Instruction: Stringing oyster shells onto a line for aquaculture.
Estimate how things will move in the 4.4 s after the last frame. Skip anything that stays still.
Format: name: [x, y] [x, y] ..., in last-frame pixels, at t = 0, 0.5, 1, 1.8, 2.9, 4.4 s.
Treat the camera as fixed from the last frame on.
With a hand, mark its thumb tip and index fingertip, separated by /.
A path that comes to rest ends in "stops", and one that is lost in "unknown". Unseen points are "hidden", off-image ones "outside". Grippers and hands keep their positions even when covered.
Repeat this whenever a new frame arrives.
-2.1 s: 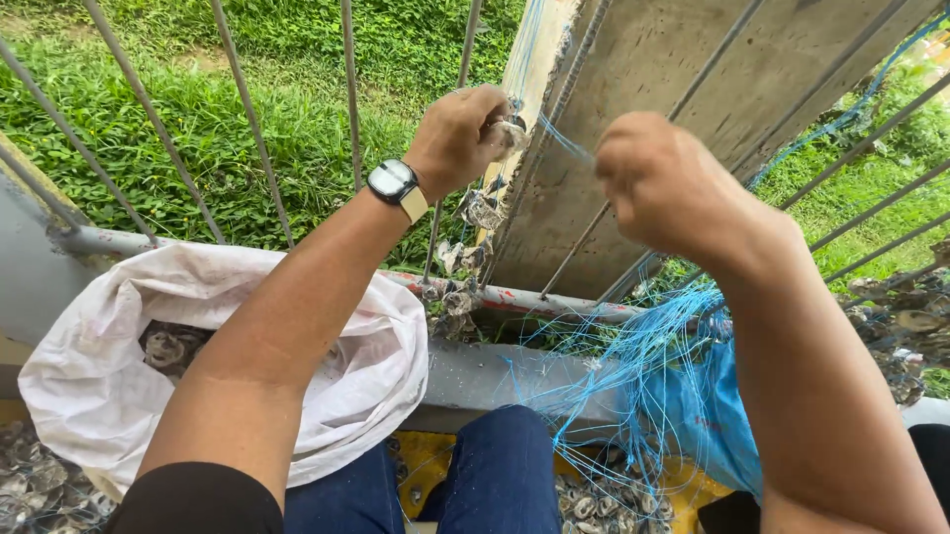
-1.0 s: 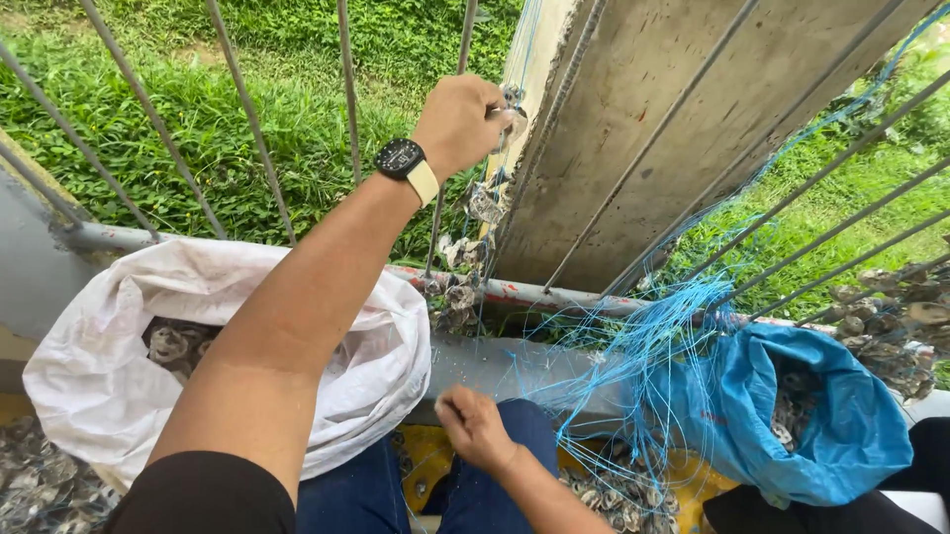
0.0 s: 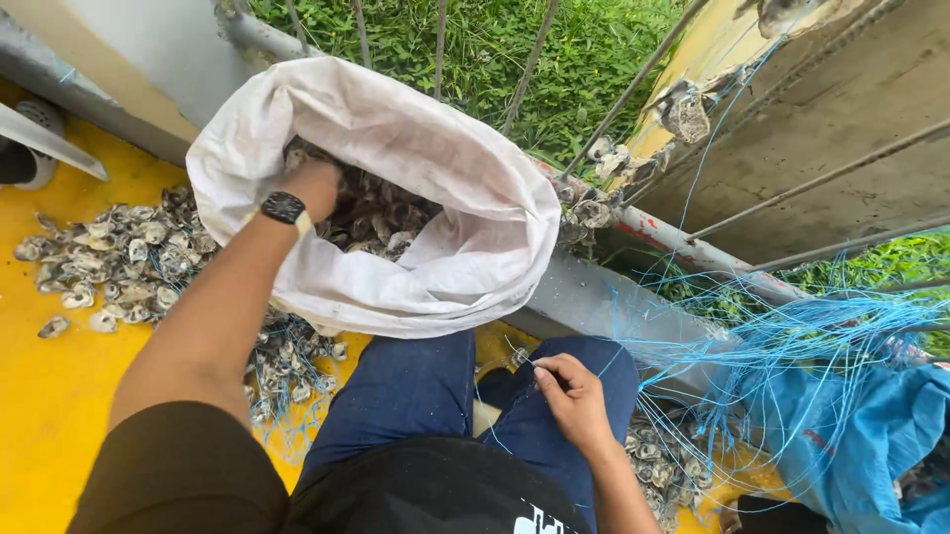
blue nylon line: [661, 282] [672, 266] [674, 261] [691, 235] [690, 232] [646, 293]
dark-spotted white oyster shell: hidden hidden [369, 201] [405, 230] stops
left hand: [325, 188]/[327, 187] [343, 184]/[340, 184] [358, 186]/[357, 179] [316, 157]/[310, 136] [310, 195]/[306, 184] [338, 198]/[342, 189]
right hand: [537, 372]/[534, 369] [539, 369]/[536, 366] [540, 367]/[537, 362] [550, 370]/[546, 364] [563, 372]/[563, 361] [558, 373]/[557, 367]

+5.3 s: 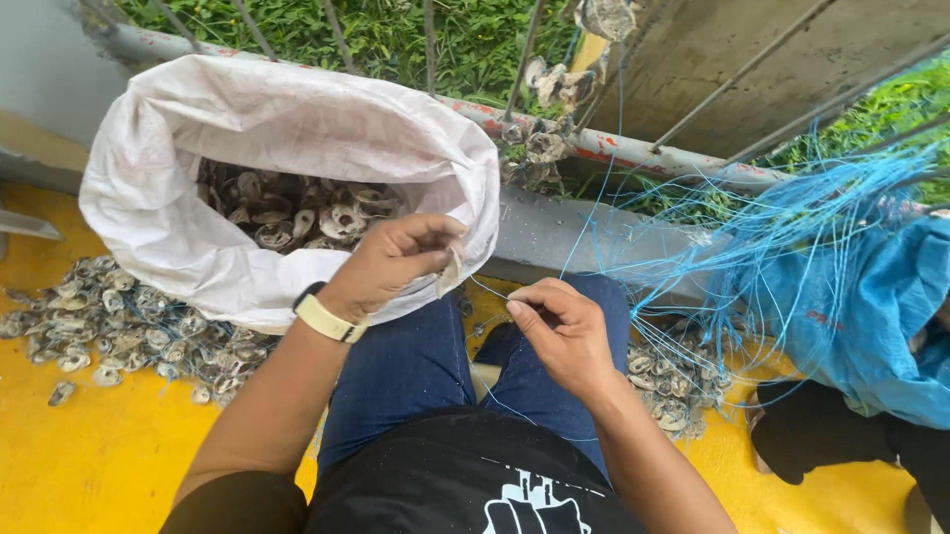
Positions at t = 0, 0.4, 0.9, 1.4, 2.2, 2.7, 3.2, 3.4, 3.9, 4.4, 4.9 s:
blue nylon line: [582, 237] [594, 239] [595, 237] [568, 234] [577, 319] [600, 239] [644, 129] [682, 182] outside outside [579, 174]
pale cupped oyster shell: [450, 270] [468, 289] [470, 290] [514, 336] [569, 111] outside [633, 1] [640, 2] outside [646, 3] [635, 24]
left hand: [447, 262]/[463, 240] [472, 278]/[482, 263] [479, 280]/[493, 270] [510, 328]/[515, 313] [536, 260]/[549, 250] [586, 6]/outside outside outside outside outside outside
right hand: [512, 309]/[511, 304] [527, 316]/[527, 310] [529, 326]/[529, 322] [529, 325]/[523, 317] [641, 344]/[628, 348] unknown

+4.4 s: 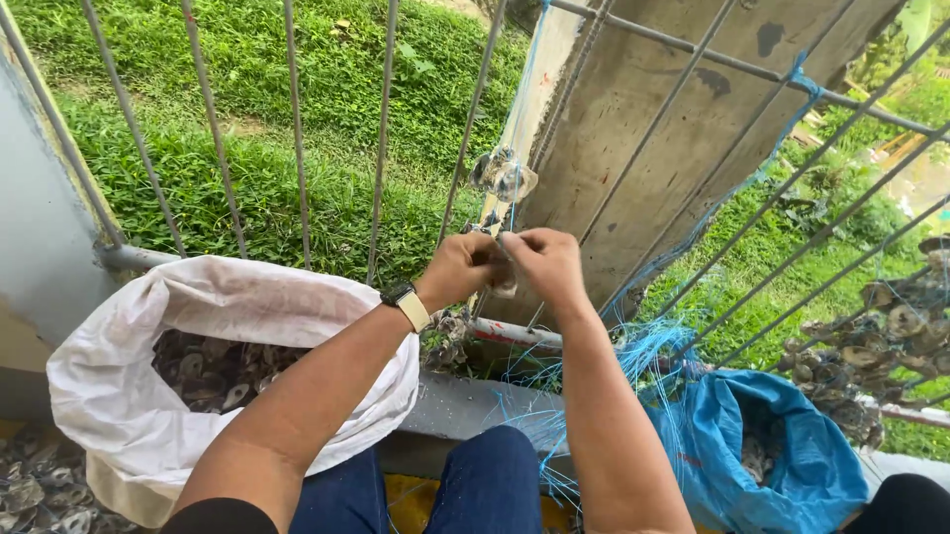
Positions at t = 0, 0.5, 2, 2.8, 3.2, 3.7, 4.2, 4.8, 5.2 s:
blue nylon line: [508, 245] [480, 371] [547, 407] [499, 400] [503, 399] [485, 412] [454, 436] [459, 442] [462, 438]
pale cupped oyster shell: [502, 279] [500, 288] [480, 266] stops
ridged cream oyster shell: hidden hidden hidden hidden hidden [266, 398] [414, 444] [431, 462] [437, 467]
left hand: [504, 272]/[504, 267] [495, 271]/[491, 263] [397, 299]/[389, 285] [192, 401]/[189, 395] [204, 398]/[201, 387] [252, 388]/[257, 383] [402, 445]/[415, 431] [426, 459]/[440, 457] [434, 463]/[447, 465]
right hand: [515, 238]/[517, 243] [468, 468]/[468, 463] outside outside/[536, 526] outside/[525, 529] [501, 524]/[502, 506] [459, 515]/[456, 501] [459, 509]/[457, 494] [461, 503]/[463, 488]

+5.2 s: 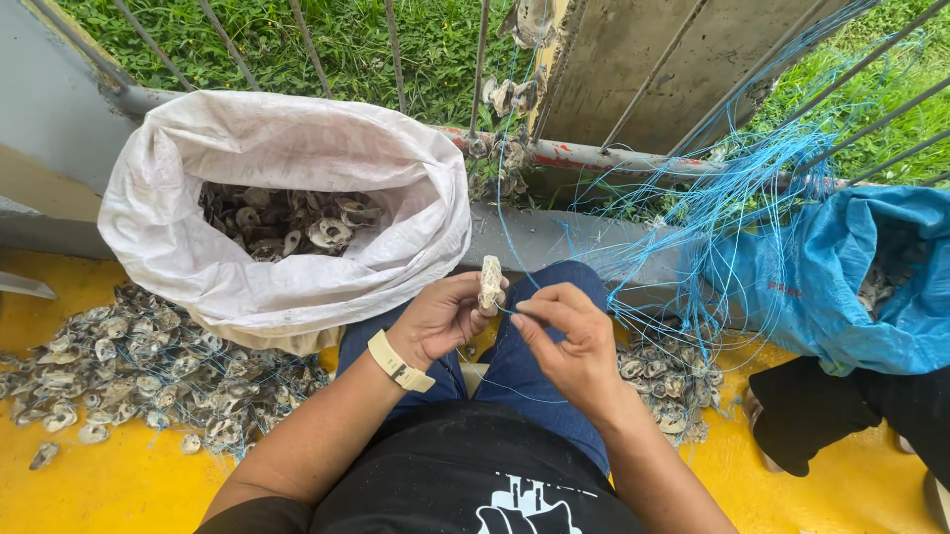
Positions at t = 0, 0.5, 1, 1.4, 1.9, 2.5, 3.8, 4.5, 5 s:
blue nylon line: [515, 255] [558, 233] [524, 245] [531, 242] [519, 244] [529, 293] [548, 117] [530, 263] [540, 269]
ridged cream oyster shell: [491, 285] [505, 291] [530, 319] [532, 314] [516, 301] [524, 211] [550, 222] [539, 197] [549, 197]
left hand: [487, 281]/[502, 283] [492, 286]/[502, 284] [505, 311]/[523, 287] [515, 314]/[516, 256] [508, 291]/[523, 276] [515, 202]/[527, 189] [538, 194]/[535, 161] [526, 182]/[520, 157] [563, 167]/[558, 164]
right hand: [518, 321]/[518, 307] [534, 316]/[532, 304] [534, 310]/[530, 296] [517, 316]/[519, 286] [545, 341]/[541, 330] [536, 389]/[533, 384] [566, 136]/[554, 136] [538, 334]/[538, 329] [535, 333]/[535, 328]

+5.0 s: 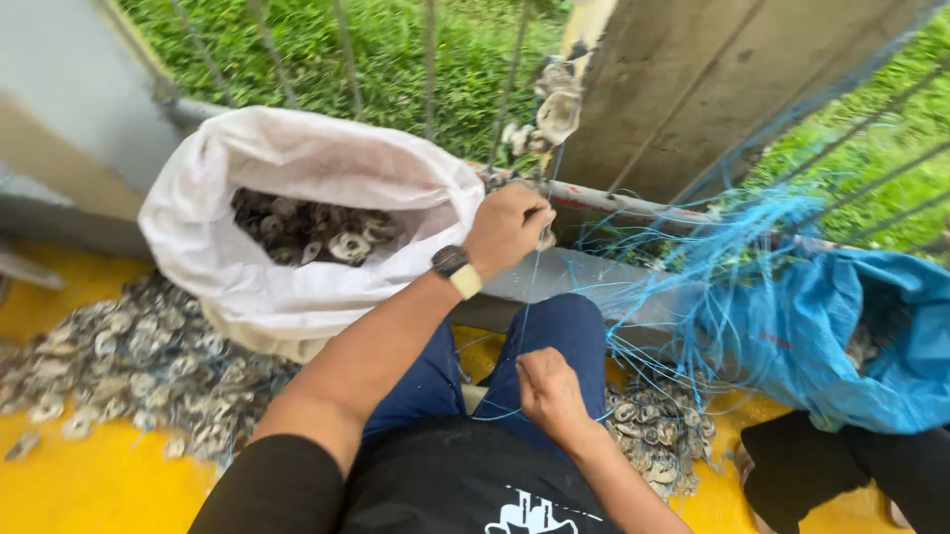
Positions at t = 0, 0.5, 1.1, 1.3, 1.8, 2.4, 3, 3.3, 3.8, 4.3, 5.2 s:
blue nylon line: [527, 304] [543, 290] [535, 276] [527, 266] [526, 271] [515, 276] [508, 274] [530, 273] [500, 337] [494, 337] [520, 273]
ridged cream oyster shell: [543, 234] [495, 220] stops
oval white oyster shell: hidden hidden hidden hidden [320, 242] [446, 299] [490, 327] [494, 354] [485, 305] [485, 299] [497, 323]
left hand: [550, 212]/[546, 210] [354, 224]/[351, 216] [247, 236]/[251, 231] [252, 230]/[250, 206] [314, 246]/[313, 240] [426, 304]/[431, 295] [472, 357]/[479, 343] [494, 364]/[493, 329] [481, 310]/[491, 296] [480, 298]/[490, 287] [498, 310]/[495, 301]
right hand: [521, 365]/[520, 361] [565, 378]/[568, 355] [569, 389]/[563, 374] [561, 384]/[558, 366] [508, 361]/[508, 345] [494, 353]/[493, 345] [515, 345]/[513, 313] [507, 346]/[503, 335] [526, 356]/[522, 349] [497, 383]/[496, 383] [505, 296]/[511, 290]

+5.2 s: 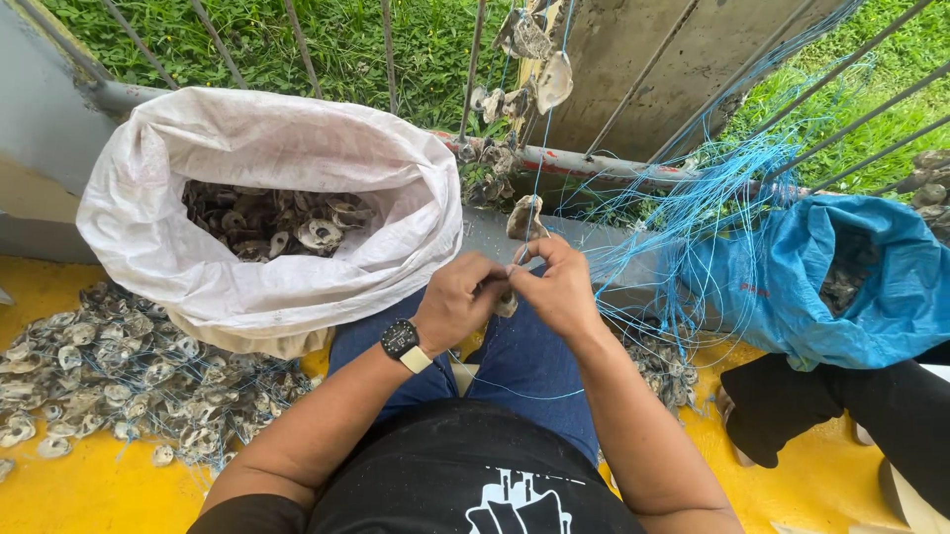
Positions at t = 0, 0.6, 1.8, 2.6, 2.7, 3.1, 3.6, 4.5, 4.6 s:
blue nylon line: [527, 245] [508, 318] [528, 288] [512, 288] [510, 286] [504, 282] [536, 261] stops
oval white oyster shell: [505, 303] [507, 291] [491, 257] stops
dark-spotted white oyster shell: [319, 234] [319, 234] [328, 231] [459, 293] [464, 297] [472, 321] [489, 305] hidden hidden
left hand: [504, 284]/[501, 275] [507, 281]/[510, 265] [322, 243]/[326, 236] [443, 303]/[452, 286] [451, 310]/[458, 295] [465, 309]/[471, 295] [465, 293]/[470, 285] [325, 222]/[314, 211] [312, 212]/[312, 209]
right hand: [511, 269]/[517, 263] [509, 346]/[506, 340] [532, 336]/[531, 317] [493, 325]/[494, 318] [494, 323]/[494, 317] [491, 322]/[490, 315] [515, 293]/[522, 288] [539, 291]/[541, 287] [535, 295]/[537, 291]

